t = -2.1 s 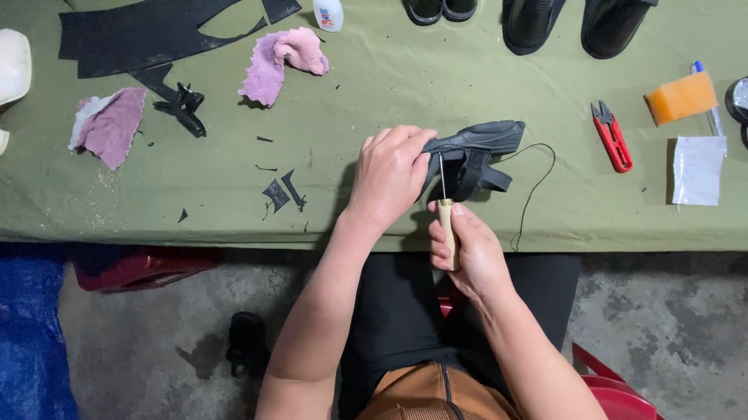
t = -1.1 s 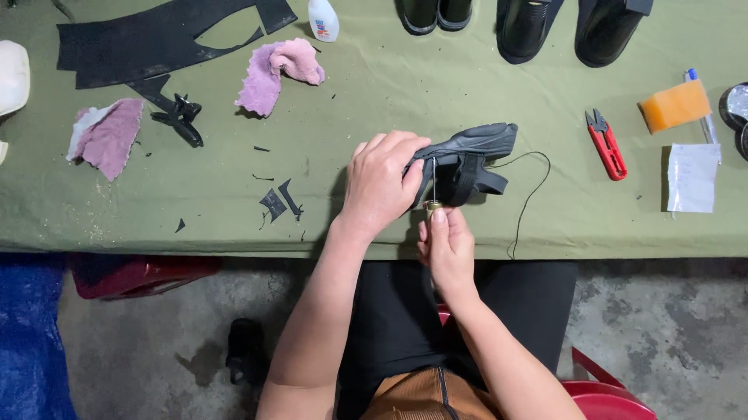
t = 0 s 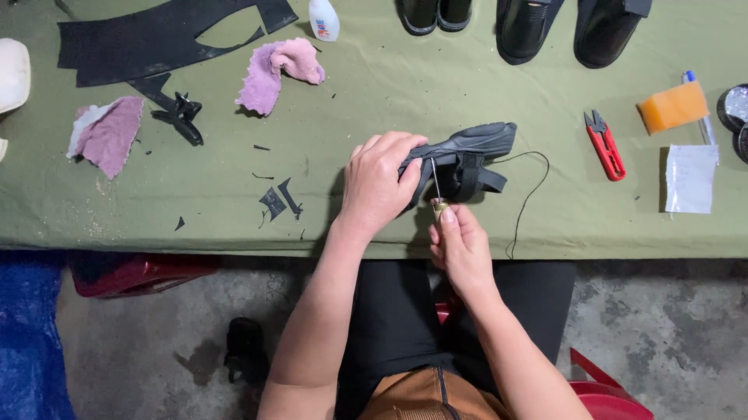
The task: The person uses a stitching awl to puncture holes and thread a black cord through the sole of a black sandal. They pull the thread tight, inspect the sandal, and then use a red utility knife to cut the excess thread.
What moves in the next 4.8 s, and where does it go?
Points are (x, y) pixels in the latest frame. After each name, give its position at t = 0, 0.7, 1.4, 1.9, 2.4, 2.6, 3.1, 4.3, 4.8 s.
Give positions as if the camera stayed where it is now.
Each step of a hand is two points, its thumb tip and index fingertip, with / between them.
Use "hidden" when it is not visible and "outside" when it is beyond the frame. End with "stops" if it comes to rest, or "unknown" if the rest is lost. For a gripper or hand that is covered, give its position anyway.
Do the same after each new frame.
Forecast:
wooden-handled stitching awl: (439, 208) (438, 215) (434, 204) (432, 199) (429, 203) (428, 193) (426, 193) (431, 187) (424, 206)
right hand: (448, 209)/(431, 213) (446, 210)/(427, 207) (444, 196)/(422, 197) (438, 197)/(423, 201) (440, 194)/(415, 198) (436, 190)/(421, 200) (437, 185)/(420, 198) (433, 189)/(427, 197) (430, 233)/(430, 236)

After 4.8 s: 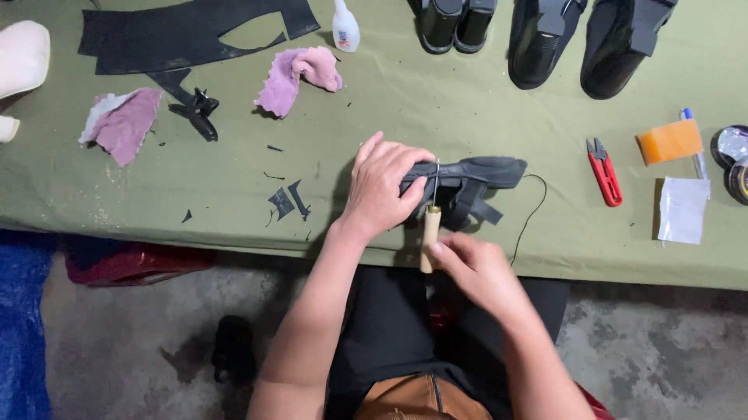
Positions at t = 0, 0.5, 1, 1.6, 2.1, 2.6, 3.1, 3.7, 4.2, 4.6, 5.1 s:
black sandal: (451, 178) (446, 186) (446, 188) (448, 189) (446, 189) (441, 203) (452, 190) (449, 188) (444, 193) stops
black thread: (540, 204) (524, 234) (507, 265) (513, 212) (521, 213) (507, 235) (509, 226) (544, 256) (544, 253) (545, 241) (539, 224)
left hand: (424, 182)/(430, 160) (424, 191)/(429, 170) (423, 189)/(428, 169) (425, 194)/(430, 174) (425, 196)/(429, 176) (423, 196)/(414, 184) (418, 192)/(436, 175) (424, 196)/(431, 174) stops
right hand: (437, 246)/(436, 249) (458, 193)/(461, 173) (453, 191)/(458, 193) (468, 165)/(474, 163) (441, 144)/(447, 143) (430, 188)/(436, 189) (508, 207)/(514, 209) (469, 189)/(467, 162) (454, 189)/(462, 191) (454, 169)/(468, 173) (436, 173)/(444, 172)

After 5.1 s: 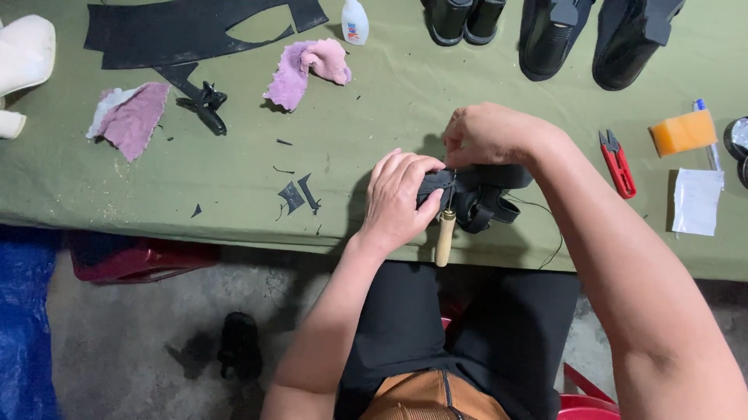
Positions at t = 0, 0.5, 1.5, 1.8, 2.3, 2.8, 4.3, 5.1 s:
black sandal: (460, 187) (445, 182) (469, 181) (471, 184) (471, 183) (470, 177) (458, 179) (458, 181)
black thread: (552, 216) (502, 235) (401, 273) (414, 263) hidden hidden hidden hidden
left hand: (438, 192)/(439, 167) (440, 190)/(438, 172) (439, 199)/(435, 197) (441, 190)/(441, 201) (453, 191)/(447, 198) (445, 184)/(440, 196) (428, 181)/(426, 183) (433, 182)/(433, 170)
right hand: (448, 164)/(456, 163) (454, 197)/(464, 194) (380, 326)/(386, 326) (393, 331)/(398, 326) (440, 237)/(458, 236) (443, 234)/(454, 230) (427, 230)/(429, 225) (442, 218)/(439, 214)

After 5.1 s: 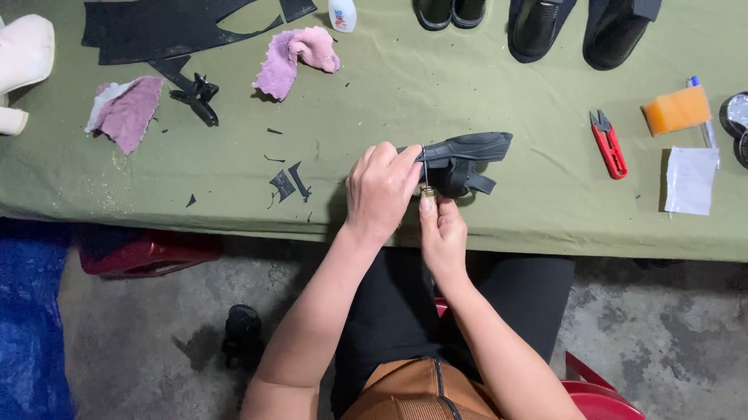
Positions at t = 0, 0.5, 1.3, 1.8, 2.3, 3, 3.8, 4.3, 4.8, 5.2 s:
wooden-handled stitching awl: (428, 196) (422, 202) (431, 196) (427, 206) (429, 206) (423, 214) (425, 209) (430, 208) stops
left hand: (416, 163)/(415, 151) (410, 158)/(413, 155) (420, 151)/(415, 157) (421, 155)/(416, 157) (420, 155)/(417, 158) (417, 154)/(415, 157) (414, 153)/(412, 154) (412, 149)/(412, 152) (410, 139)/(409, 146) (409, 142)/(408, 142)
right hand: (428, 200)/(425, 197) (427, 202)/(410, 200) (430, 204)/(430, 202) (435, 208)/(417, 210) (431, 210)/(421, 211) (433, 215)/(414, 215) (426, 214)/(426, 220) (440, 206)/(419, 214) (434, 206)/(412, 210) (417, 215)/(435, 203)

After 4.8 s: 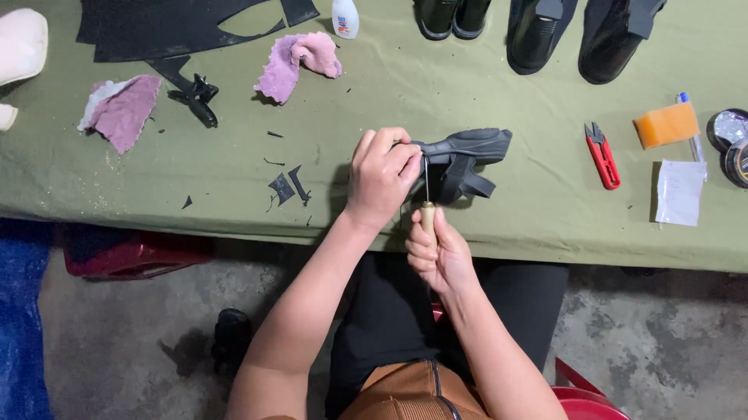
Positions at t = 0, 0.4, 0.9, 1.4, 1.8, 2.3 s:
right hand: (437, 213)/(415, 217) (420, 221)/(437, 210) (436, 218)/(414, 216) (419, 220)/(432, 214) (438, 220)/(413, 223) (420, 222)/(436, 225)

